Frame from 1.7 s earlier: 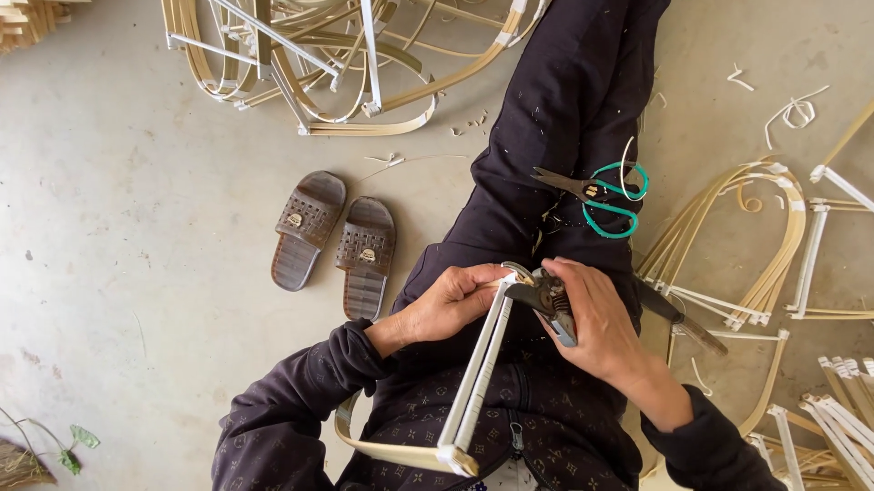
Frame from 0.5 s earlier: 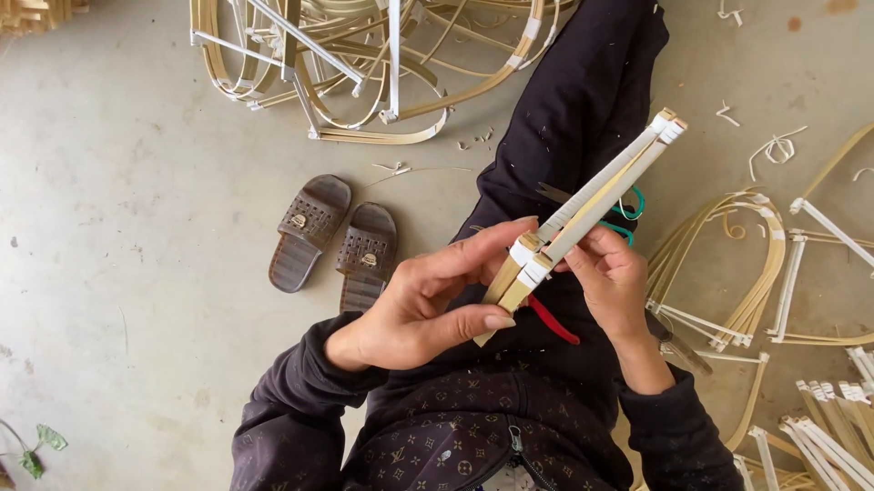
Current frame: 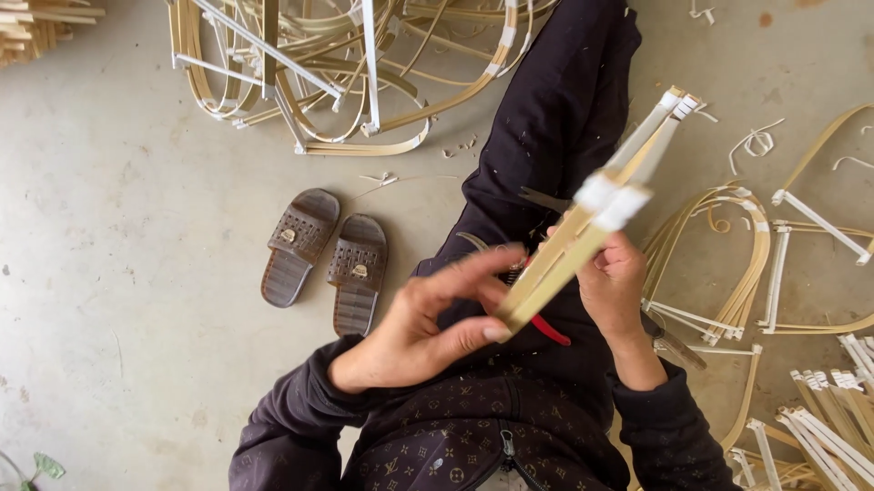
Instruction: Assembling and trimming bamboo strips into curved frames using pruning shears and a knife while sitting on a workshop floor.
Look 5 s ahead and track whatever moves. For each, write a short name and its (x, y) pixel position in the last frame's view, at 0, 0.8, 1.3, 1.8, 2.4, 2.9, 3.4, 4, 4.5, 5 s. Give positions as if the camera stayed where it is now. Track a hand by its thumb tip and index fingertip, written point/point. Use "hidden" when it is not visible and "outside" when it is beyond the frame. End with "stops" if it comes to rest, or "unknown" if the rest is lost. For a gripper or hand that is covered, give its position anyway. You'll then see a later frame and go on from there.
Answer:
D-shaped bamboo frame with white crossbar: (594, 211) (601, 167) (544, 237) (500, 259) hidden hidden hidden hidden hidden hidden
D-shaped bamboo frame with white crossbar: (707, 262) (707, 262) (707, 262) (707, 262) (707, 262) (866, 228) outside (516, 268) (465, 366) (451, 373)
D-shaped bamboo frame with white crossbar: (713, 265) (713, 265) (713, 265) (713, 265) (713, 265) (805, 204) (651, 235) (647, 147) stops
left hand: (501, 330)/(506, 241) (443, 233)/(454, 189) (504, 237)/(505, 188) (505, 257)/(514, 242) (330, 33)/outside (448, 185)/(459, 135) (519, 268)/(548, 227) (471, 192)/(490, 168) (499, 301)/(522, 283) (503, 292)/(523, 252)
right hand: (570, 238)/(564, 221) (635, 260)/(650, 242) (516, 387)/(536, 350) (468, 397)/(484, 340) (641, 251)/(675, 236) (805, 290)/(836, 268) (850, 311)/outside (679, 306)/(658, 242) (538, 279)/(535, 247) (530, 292)/(537, 249)

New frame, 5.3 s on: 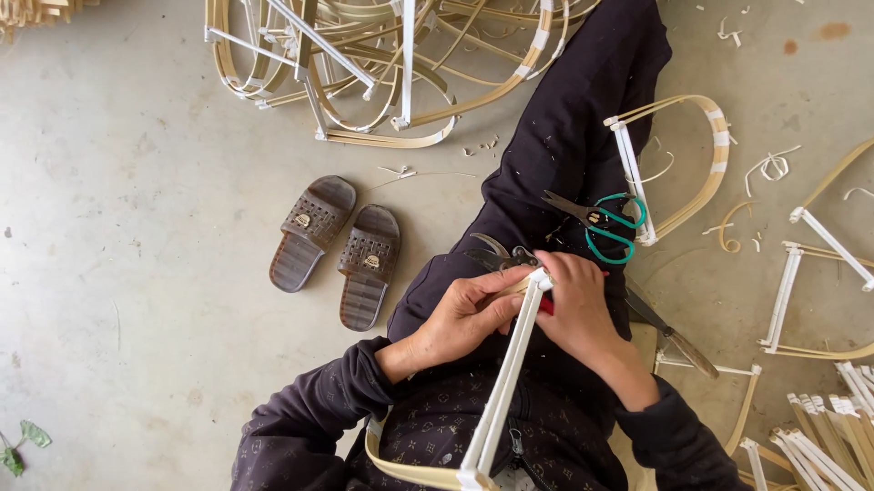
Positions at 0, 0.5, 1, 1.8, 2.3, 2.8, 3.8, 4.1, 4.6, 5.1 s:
D-shaped bamboo frame with white crossbar: (457, 389) (457, 402) (429, 343) (499, 277) (554, 291) (525, 297) (502, 333) (448, 388) (459, 407) (412, 286)
red-handled pruning shears: (519, 270) (570, 298) (579, 260) (573, 250) (570, 244) (567, 240) (665, 261) (737, 276) (659, 294) (541, 321)
left hand: (520, 302)/(540, 272) (514, 295)/(533, 280) (470, 241)/(489, 221) (467, 328)/(512, 272) (535, 303)/(555, 250) (521, 252)/(542, 235) (493, 306)/(509, 289) (477, 279)/(499, 262) (507, 298)/(527, 284) (443, 201)/(459, 176)
right hand: (525, 310)/(541, 249) (615, 291)/(630, 263) (575, 284)/(589, 239) (544, 244)/(547, 230) unknown

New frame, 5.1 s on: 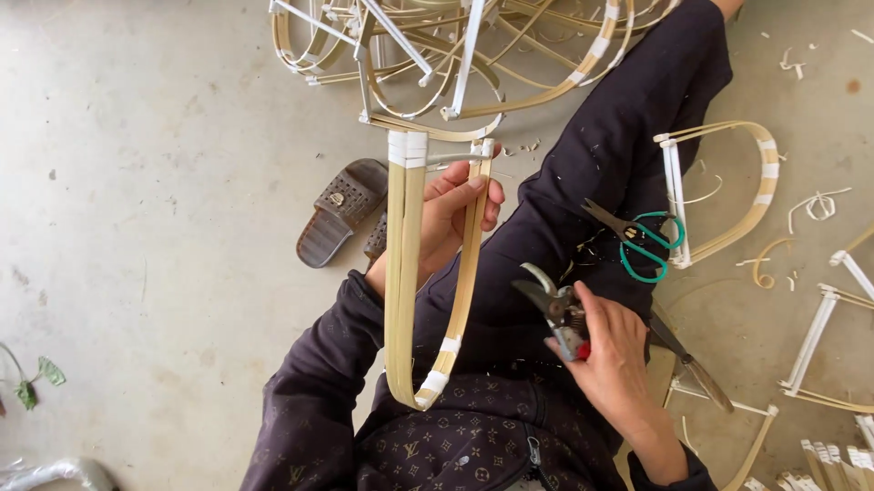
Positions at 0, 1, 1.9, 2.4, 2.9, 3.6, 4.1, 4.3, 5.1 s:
D-shaped bamboo frame with white crossbar: (434, 259) (670, 250) (555, 202) (609, 239) (629, 271) (573, 325) (581, 334) (565, 342) (571, 356)
red-handled pruning shears: (561, 314) (579, 317) stops
dark-bladed knife with wooden handle: (690, 360) (690, 360) (672, 339) (725, 385) (604, 396) (556, 361) (546, 354) (550, 351) (568, 362)
left hand: (482, 175)/(502, 151) (594, 342)/(620, 239) (546, 285)/(561, 275) (538, 285)/(557, 273) (538, 293)/(557, 285) (502, 320)/(519, 311) (510, 322)/(527, 313) (487, 329)/(505, 321) (505, 314)/(518, 318)
right hand: (552, 341)/(581, 281) (635, 279)/(637, 246) (677, 326)/(694, 320) (736, 358)/(733, 349) (587, 319)/(574, 280) (543, 320)/(535, 300) (541, 323)/(528, 304) (537, 323)/(526, 311) (559, 314)/(549, 292)

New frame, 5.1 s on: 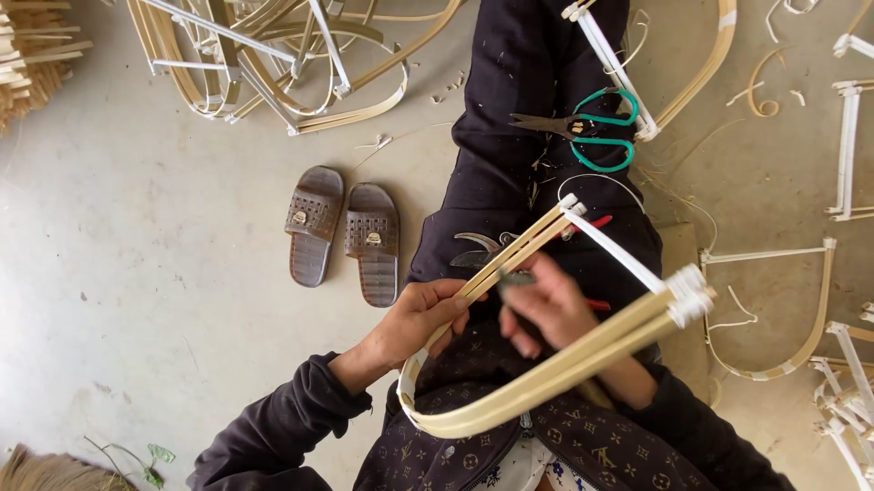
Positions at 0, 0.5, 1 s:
D-shaped bamboo frame with white crossbar: (546, 321) (484, 366) (472, 335)
left hand: (463, 305)/(484, 300) (429, 341)/(453, 342) (411, 320)/(428, 326)
right hand: (517, 284)/(505, 263) (529, 285)/(520, 285) (516, 303)/(525, 260)

